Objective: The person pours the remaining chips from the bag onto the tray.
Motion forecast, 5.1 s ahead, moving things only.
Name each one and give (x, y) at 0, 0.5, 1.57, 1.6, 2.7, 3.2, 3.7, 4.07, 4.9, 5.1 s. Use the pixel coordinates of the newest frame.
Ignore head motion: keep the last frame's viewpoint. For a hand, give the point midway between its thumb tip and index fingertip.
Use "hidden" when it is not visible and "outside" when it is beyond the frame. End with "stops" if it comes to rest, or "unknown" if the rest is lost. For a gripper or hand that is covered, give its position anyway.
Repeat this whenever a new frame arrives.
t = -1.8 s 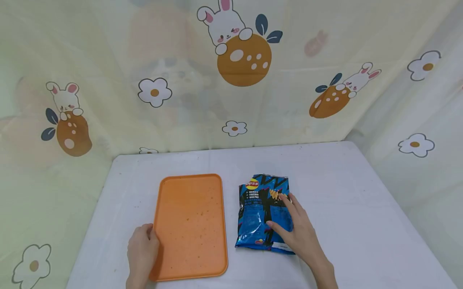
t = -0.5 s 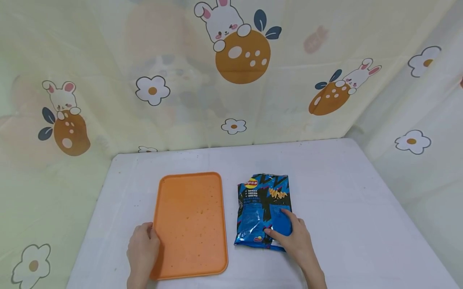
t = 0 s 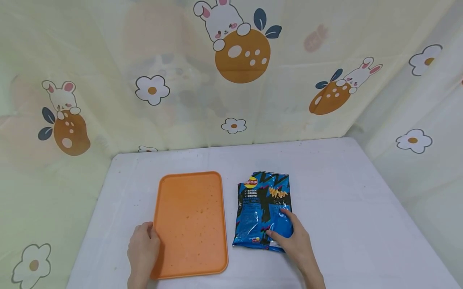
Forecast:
blue chip bag: (263, 211) (259, 215) (256, 210) (256, 209) (248, 192) (236, 190) (221, 189) (214, 191) (211, 196) (213, 197)
right hand: (281, 216) (280, 217) (277, 220) (277, 219) (272, 205) (266, 201) (251, 197) (245, 196) (239, 197) (241, 197)

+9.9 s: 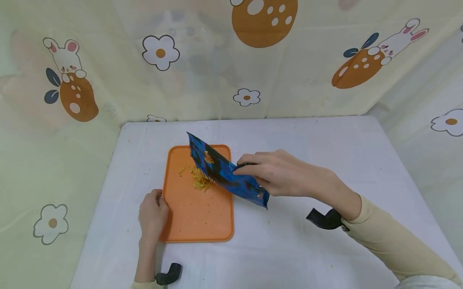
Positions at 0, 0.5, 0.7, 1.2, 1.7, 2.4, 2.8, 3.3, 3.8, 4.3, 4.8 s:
blue chip bag: (224, 171) (227, 167) (228, 170) (230, 169) (232, 170) (246, 165) (264, 165) (281, 163) (301, 163) (314, 165) (319, 166)
right hand: (253, 174) (255, 172) (254, 174) (258, 174) (261, 175) (275, 177) (290, 178) (309, 178) (327, 177) (338, 178) (341, 178)

